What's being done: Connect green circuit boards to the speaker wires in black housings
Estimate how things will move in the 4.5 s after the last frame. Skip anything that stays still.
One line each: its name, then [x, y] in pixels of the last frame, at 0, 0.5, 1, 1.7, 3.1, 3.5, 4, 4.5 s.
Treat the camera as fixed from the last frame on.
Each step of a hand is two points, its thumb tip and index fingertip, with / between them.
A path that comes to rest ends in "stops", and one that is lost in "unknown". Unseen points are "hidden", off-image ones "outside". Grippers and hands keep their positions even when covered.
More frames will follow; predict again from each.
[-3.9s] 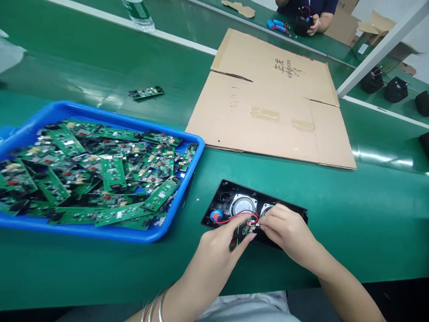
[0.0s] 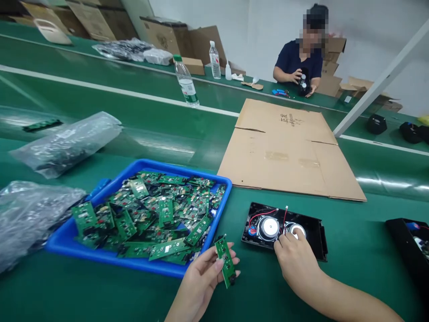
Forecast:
green circuit board: [225, 261] [226, 257] [220, 255] [230, 264] [246, 270] [265, 265] [271, 242] [274, 243]
left hand: [225, 254]/[229, 245] [226, 247]/[230, 240] [229, 255]/[221, 254] [240, 268]/[241, 245] [248, 269]/[250, 258] [268, 266]/[265, 257] [270, 249]/[272, 235] [275, 250]/[280, 233]
right hand: [284, 248]/[280, 254] [274, 207]/[266, 204] [258, 234]/[251, 231] [245, 248]/[236, 254] [279, 237]/[271, 236] [291, 240]/[286, 242] [284, 242]/[278, 247] [282, 239]/[279, 246]

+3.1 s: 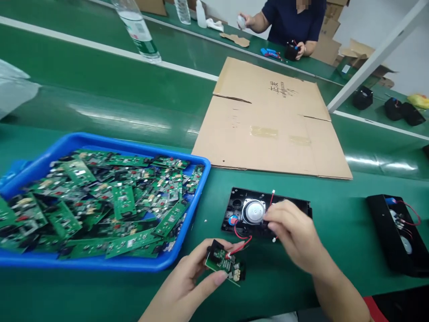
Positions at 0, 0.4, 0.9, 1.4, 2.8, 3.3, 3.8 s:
green circuit board: [225, 263] [248, 255] [257, 228] [259, 229] [249, 226] [244, 224] [251, 222]
left hand: [227, 263]/[232, 248] [251, 257]/[249, 244] [255, 236]/[257, 221] [260, 237]/[267, 218] [256, 222]/[245, 217] [254, 222]/[243, 218] [252, 220]/[243, 214]
right hand: [264, 227]/[255, 225] [278, 224]/[273, 226] [270, 227]/[265, 231] [269, 224]/[265, 230] [290, 211]/[291, 211] [296, 216]/[289, 216] [286, 238]/[278, 241]

